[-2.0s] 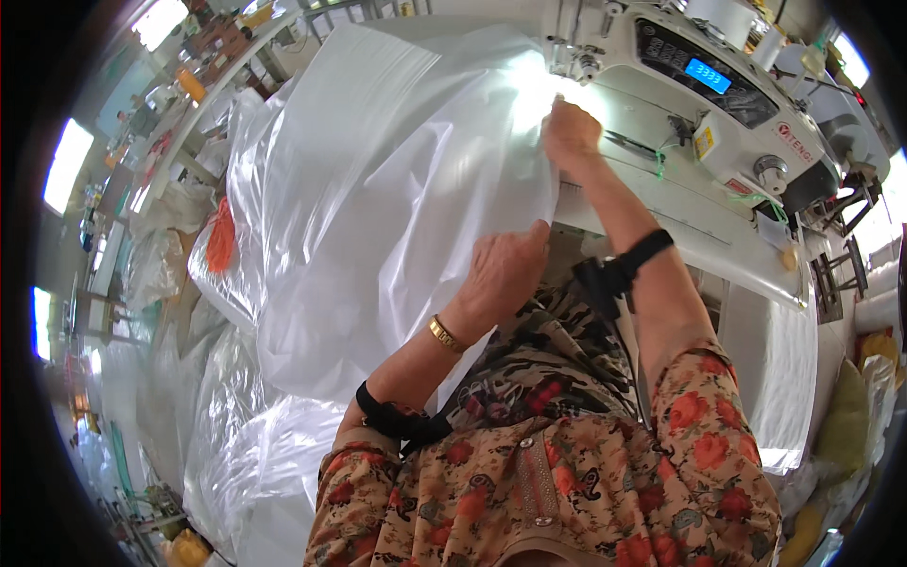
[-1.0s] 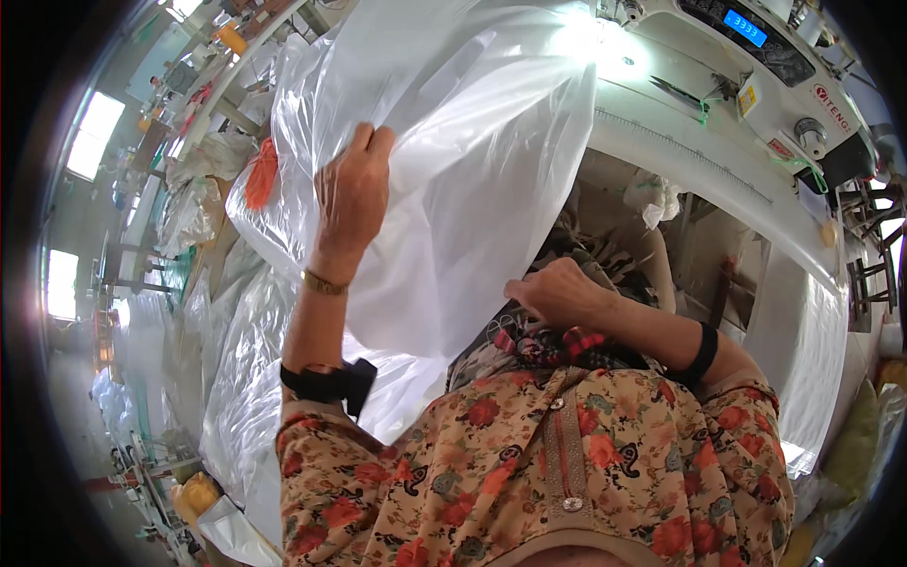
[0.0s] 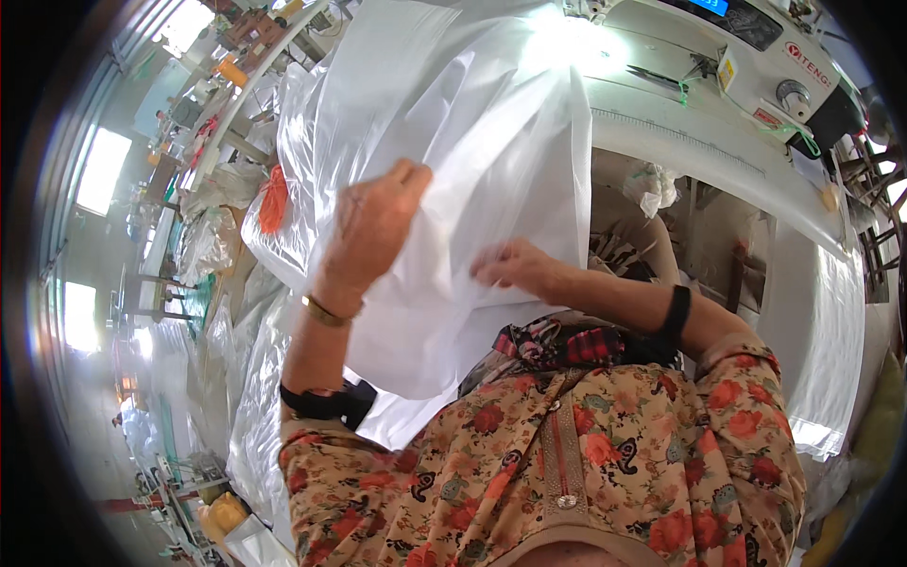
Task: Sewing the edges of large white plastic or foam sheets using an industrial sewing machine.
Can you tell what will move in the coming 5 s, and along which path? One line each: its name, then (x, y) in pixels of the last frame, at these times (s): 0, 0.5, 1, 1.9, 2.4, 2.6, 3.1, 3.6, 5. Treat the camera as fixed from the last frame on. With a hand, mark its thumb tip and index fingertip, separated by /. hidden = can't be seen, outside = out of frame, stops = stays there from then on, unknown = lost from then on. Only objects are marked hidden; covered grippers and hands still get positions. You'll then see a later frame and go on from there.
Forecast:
large white plastic sheet: (453, 177) (435, 193) (438, 201) (437, 216) (439, 221) (443, 214) (429, 216) (422, 221) (412, 218)
left hand: (413, 187)/(412, 186) (506, 261)/(485, 263) (511, 260)/(510, 261) (493, 246)/(496, 262) (484, 243)/(483, 265) (483, 240)/(484, 264) (481, 247)/(469, 268) (522, 266)/(507, 267) (508, 312)/(508, 298)
right hand: (477, 278)/(474, 279) (485, 361)/(489, 369) (461, 352)/(477, 354) (514, 277)/(515, 293) (514, 293)/(515, 303) (505, 287)/(510, 296) (577, 256)/(597, 250) (534, 311)/(535, 304) (566, 140)/(563, 157)

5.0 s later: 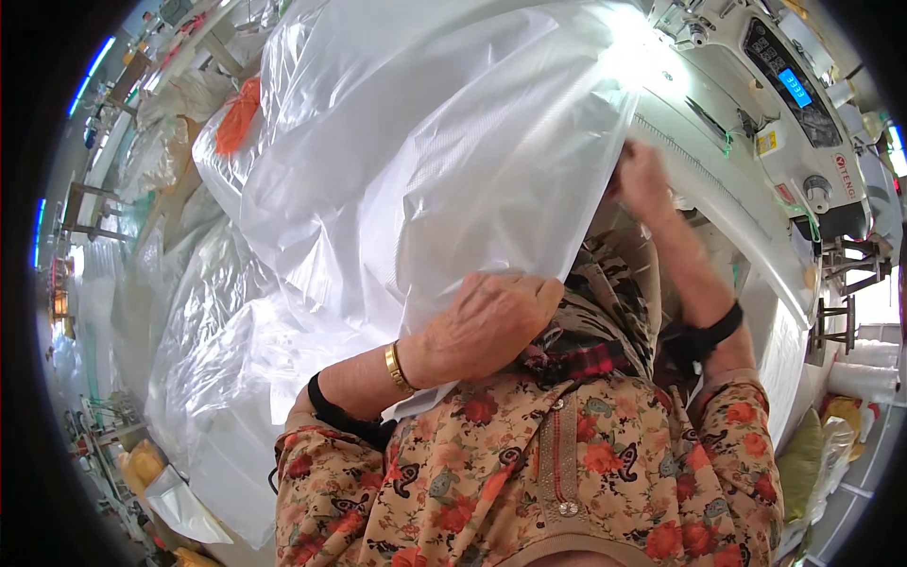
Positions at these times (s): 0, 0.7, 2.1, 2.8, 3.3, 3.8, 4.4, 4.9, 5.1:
large white plastic sheet: (439, 177) (444, 176) (461, 131) (485, 72) (472, 99) (462, 126) (474, 117) (499, 99) (494, 95)
left hand: (526, 311)/(533, 298) (567, 321)/(570, 312) (601, 244)/(592, 239) (598, 170)/(592, 165) (592, 190)/(581, 185) (565, 225)/(557, 217) (566, 222)/(556, 224) (576, 226)/(555, 231) (596, 224)/(571, 231)
right hand: (612, 145)/(599, 159) (647, 83)/(645, 86) (634, 126)/(636, 123) (616, 94)/(612, 87) (636, 89)/(645, 92) (605, 188)/(599, 197) (569, 195)/(558, 196) (595, 167)/(583, 174) (644, 100)/(643, 109)

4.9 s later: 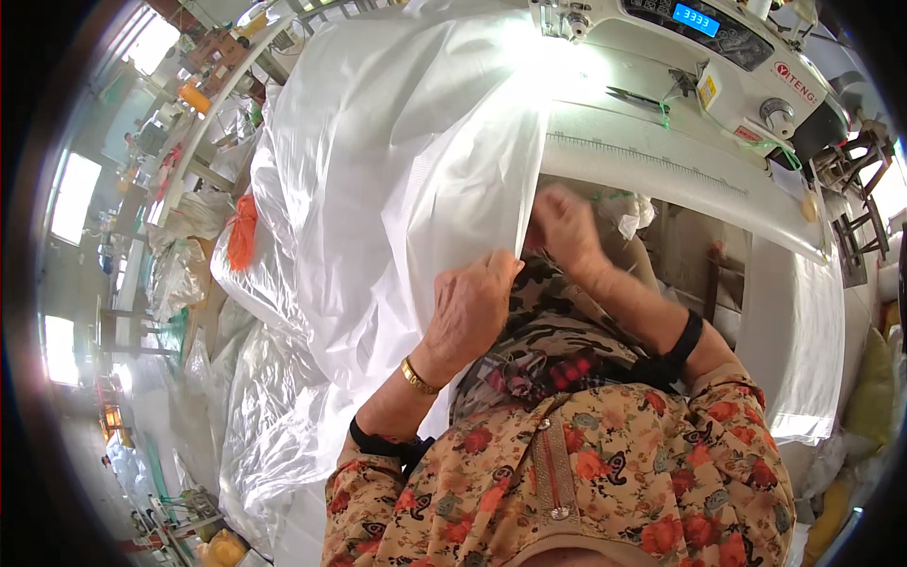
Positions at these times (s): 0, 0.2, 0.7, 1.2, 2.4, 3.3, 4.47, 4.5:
large white plastic sheet: (411, 184) (403, 185) (406, 198) (416, 232) (430, 235) (424, 247) (408, 242) (408, 243)
left hand: (518, 270)/(502, 280) (533, 262)/(512, 276) (549, 278)/(531, 288) (532, 265)/(534, 284) (463, 237)/(450, 244) (495, 282)/(491, 293) (490, 290)/(491, 300) (487, 288)/(487, 298)
right hand: (535, 199)/(527, 210) (559, 112)/(566, 119) (541, 90)/(566, 101) (556, 190)/(573, 191) (489, 258)/(490, 258) (495, 346)/(486, 326) (500, 351)/(489, 340) (502, 344)/(490, 334)

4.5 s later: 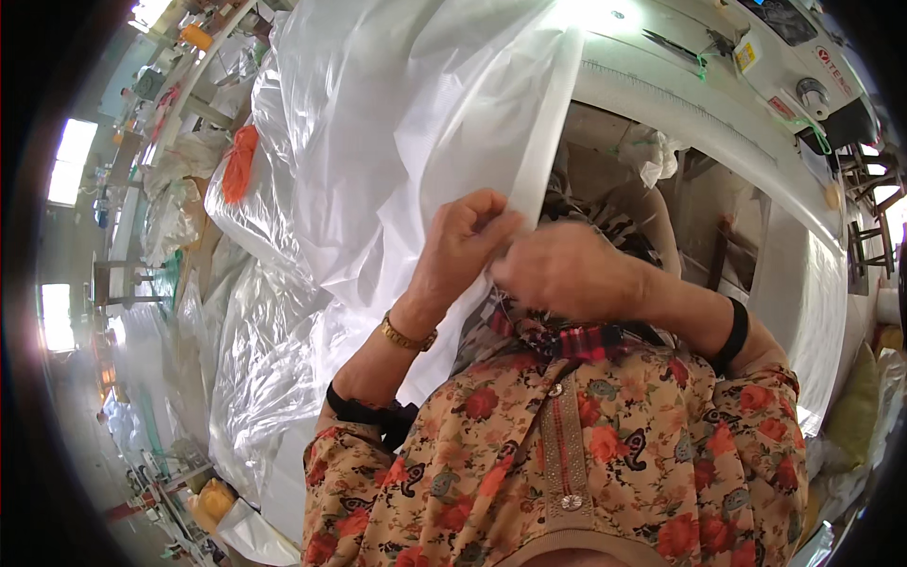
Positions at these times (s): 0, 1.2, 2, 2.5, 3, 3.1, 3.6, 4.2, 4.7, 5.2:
large white plastic sheet: (425, 156) (410, 156) (422, 149) (432, 124) (430, 116) (431, 116) (434, 104) (439, 84) (425, 66) (425, 66)
left hand: (511, 213)/(510, 224) (562, 226)/(557, 237) (595, 249)/(589, 251) (580, 190)/(575, 190) (584, 156)/(576, 156) (581, 139)/(574, 139) (596, 132)/(585, 136) (589, 138)/(586, 133) (575, 112)/(568, 115) (582, 75)/(580, 74)
right hand: (523, 278)/(511, 264) (577, 18)/(594, 14) (605, 59)/(604, 57) (602, 29)/(602, 33) (600, 43)/(599, 40) (596, 31)/(595, 30) (601, 46)/(604, 48) (593, 69)/(598, 75) (573, 68)/(574, 68) (581, 53)/(577, 47)

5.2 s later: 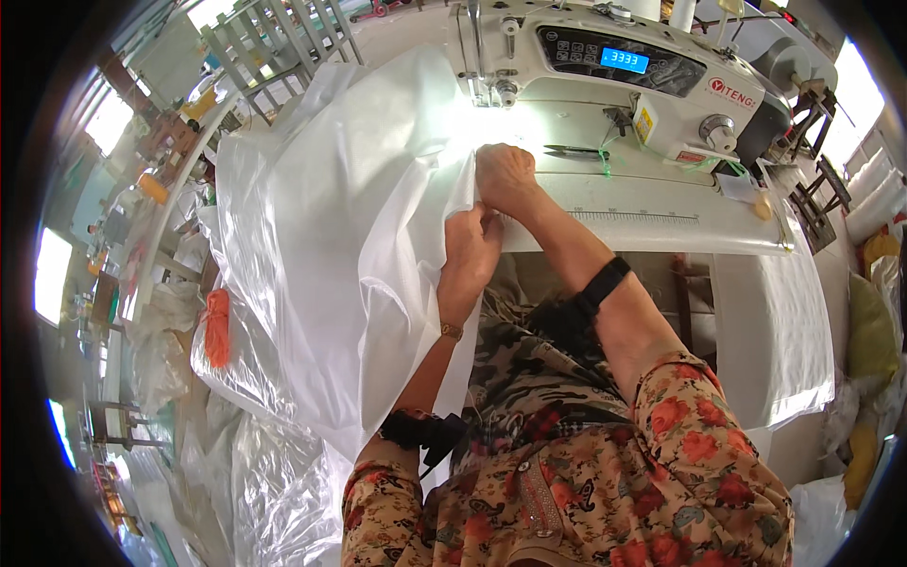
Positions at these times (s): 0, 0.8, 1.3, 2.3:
large white plastic sheet: (361, 241) (367, 248) (370, 244) (379, 261)
left hand: (497, 216)/(495, 214) (441, 217)/(444, 219) (450, 188)/(448, 195) (468, 200)/(486, 194)
right hand: (493, 185)/(488, 180) (499, 200)/(503, 195) (503, 183)/(501, 186) (504, 158)/(507, 160)

